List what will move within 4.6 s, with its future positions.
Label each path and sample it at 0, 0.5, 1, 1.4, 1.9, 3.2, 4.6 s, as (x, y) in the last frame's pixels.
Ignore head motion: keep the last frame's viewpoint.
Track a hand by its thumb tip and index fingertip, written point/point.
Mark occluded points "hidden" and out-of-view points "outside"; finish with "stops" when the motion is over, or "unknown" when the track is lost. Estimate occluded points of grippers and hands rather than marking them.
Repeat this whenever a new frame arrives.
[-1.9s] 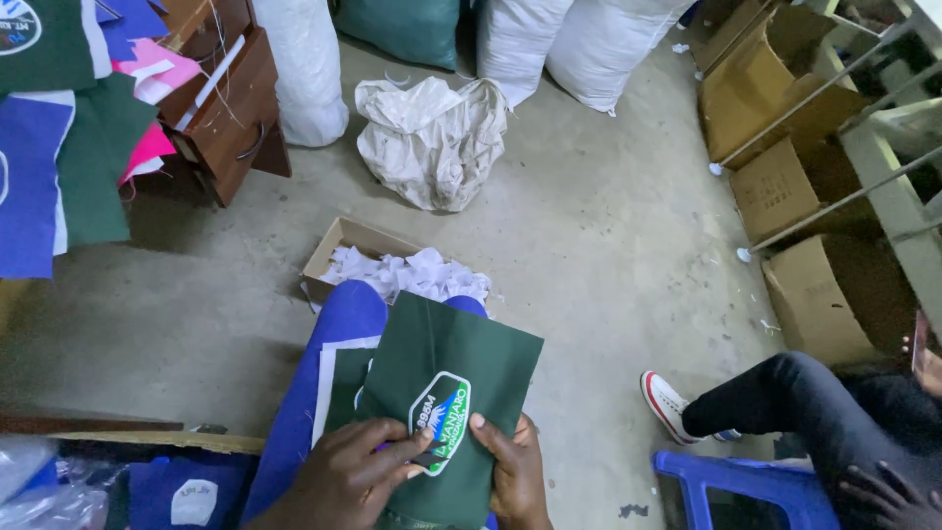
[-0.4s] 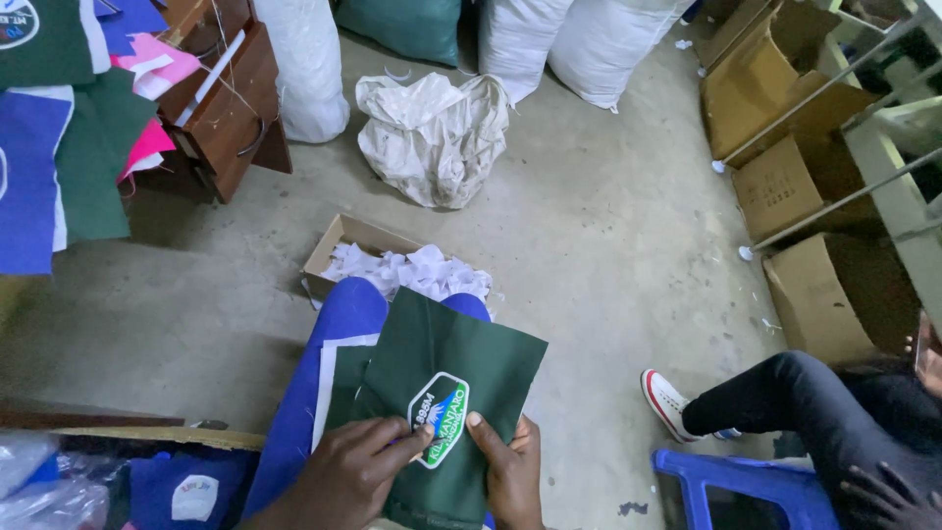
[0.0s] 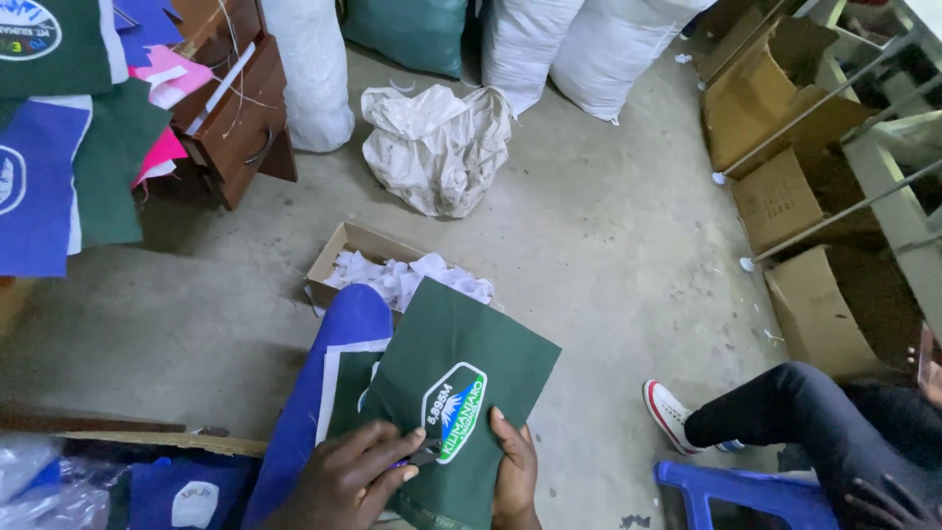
small purple thread snips: (414, 459) (418, 460) (420, 461) (421, 456) hidden (412, 431) (416, 424)
left hand: (411, 469)/(422, 435) (415, 473)/(427, 436) (417, 470)/(428, 436) (419, 466)/(427, 427) (414, 467)/(427, 426) (400, 442)/(421, 403) (399, 445)/(419, 401)

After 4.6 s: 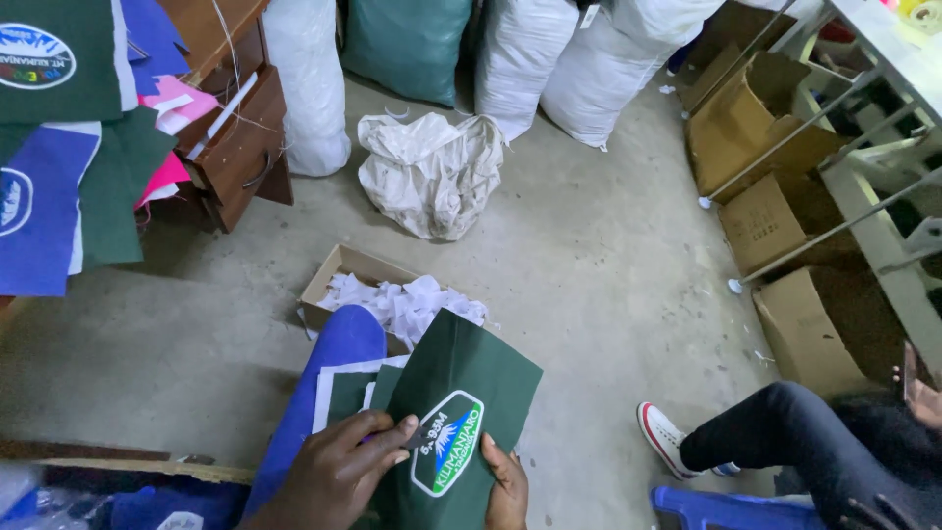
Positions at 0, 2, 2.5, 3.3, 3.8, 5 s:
green fabric piece with hexagonal Kilimanjaro logo: (453, 424) hidden (403, 386) hidden hidden hidden
green fabric piece with round Kilimanjaro logo: hidden hidden (462, 438) (441, 442) (426, 438) (427, 456)
small purple thread snips: (412, 440) outside (98, 326) (304, 431) (424, 454) (422, 450)
left hand: (395, 463)/(415, 418) outside (412, 489)/(415, 476) (338, 408)/(309, 362) (417, 477)/(426, 420) (410, 460)/(422, 424)

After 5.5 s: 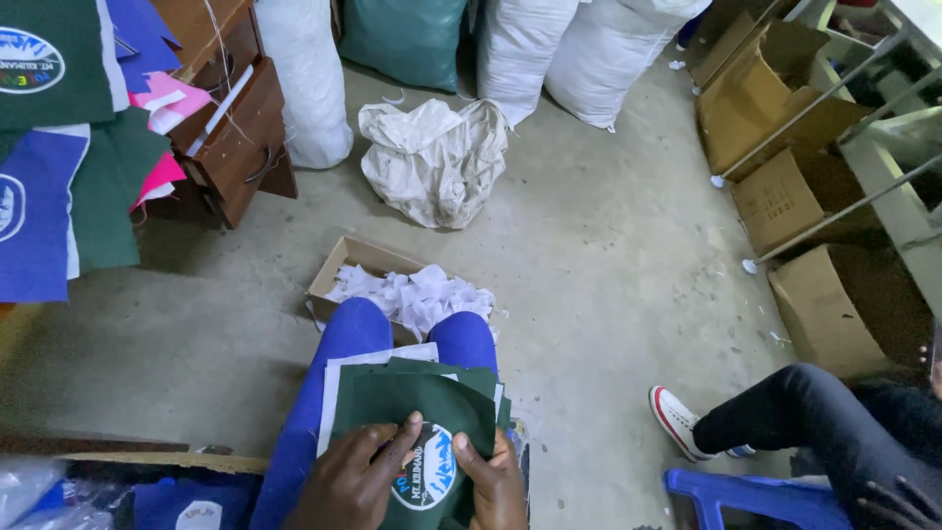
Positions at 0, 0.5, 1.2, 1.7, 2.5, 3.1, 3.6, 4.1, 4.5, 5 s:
green fabric piece with round Kilimanjaro logo: (421, 455) (426, 435) (439, 423) (435, 434) (434, 438) (437, 441) (440, 428) (425, 421) (466, 401) (461, 402)
small purple thread snips: (406, 459) hidden hidden hidden hidden hidden (426, 437) (413, 426) (423, 435) (435, 446)
left hand: (405, 453)/(414, 417) (420, 483)/(435, 438) (419, 479)/(436, 441) (423, 480)/(442, 444) (438, 493)/(452, 454) (428, 484)/(441, 449) (420, 455)/(430, 416) (415, 416)/(413, 378) (435, 466)/(434, 425) (441, 471)/(434, 427)
right hand: (455, 428)/(452, 402) (467, 413)/(460, 399) (482, 409)/(482, 391) (471, 417)/(463, 411) (474, 415)/(466, 410) (475, 417)/(466, 412) (472, 418)/(471, 400) (426, 447)/(435, 402) (481, 413)/(487, 386) (480, 411)/(486, 384)

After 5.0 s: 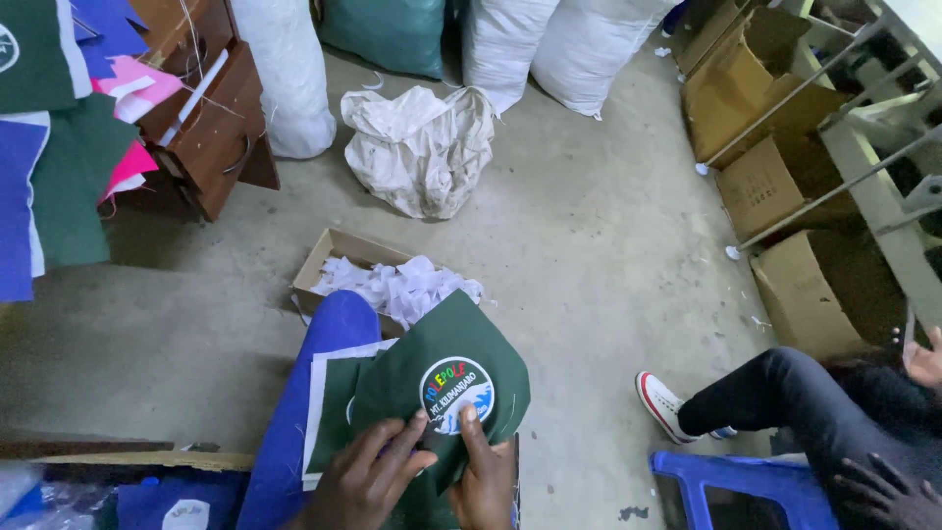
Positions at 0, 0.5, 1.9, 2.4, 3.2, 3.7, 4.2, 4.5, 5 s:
green fabric piece with round Kilimanjaro logo: (450, 395) (449, 400) (445, 406) (447, 408) (449, 413) (448, 413) (445, 414) (451, 415) (440, 428)
left hand: (432, 464)/(424, 421) (422, 455)/(415, 421) (420, 463)/(413, 425) (425, 462)/(414, 426) (425, 467)/(417, 428) (424, 464)/(410, 428) (418, 456)/(406, 419) stops
right hand: (470, 403)/(475, 376) (466, 404)/(474, 379) (462, 411)/(471, 385) (466, 410)/(476, 386) (466, 411)/(469, 391) (469, 417)/(477, 395) (468, 415)/(475, 395) (474, 417)/(477, 404) (461, 427)/(474, 402)

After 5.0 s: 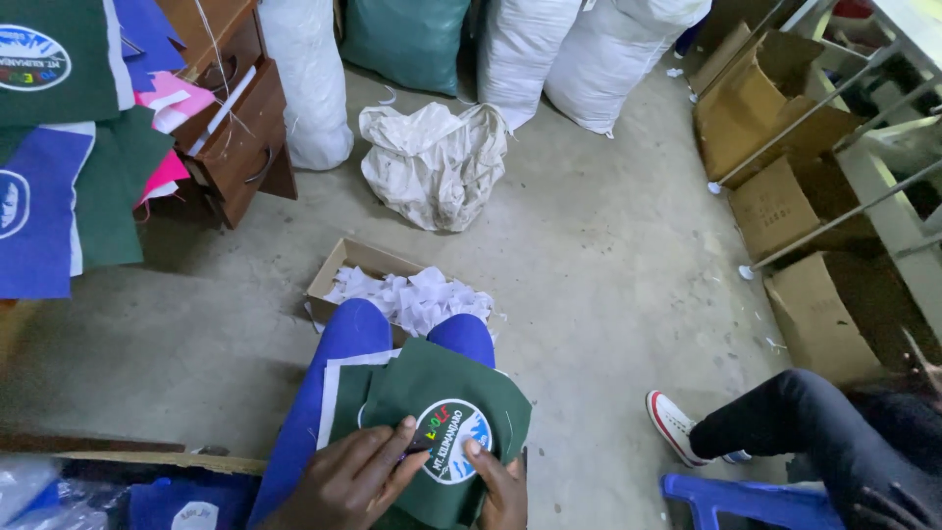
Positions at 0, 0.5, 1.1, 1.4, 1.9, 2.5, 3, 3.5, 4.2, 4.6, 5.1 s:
small purple thread snips: (417, 443) (420, 455) (411, 449) (412, 447) (414, 448) (409, 449) (399, 460) (414, 480) (418, 482) (415, 482) (410, 482)
left hand: (423, 464)/(413, 427) (422, 477)/(423, 438) (411, 475)/(414, 426) (411, 472)/(414, 428) (415, 468)/(415, 424) (412, 473)/(411, 431) (412, 472)/(409, 436) (421, 493)/(424, 458) stops
right hand: (470, 434)/(482, 411) (476, 432)/(483, 411) (468, 435)/(482, 413) (471, 437)/(484, 424) (463, 439)/(475, 420) (463, 434)/(474, 413) (464, 429)/(470, 411) (461, 429)/(467, 404) stops

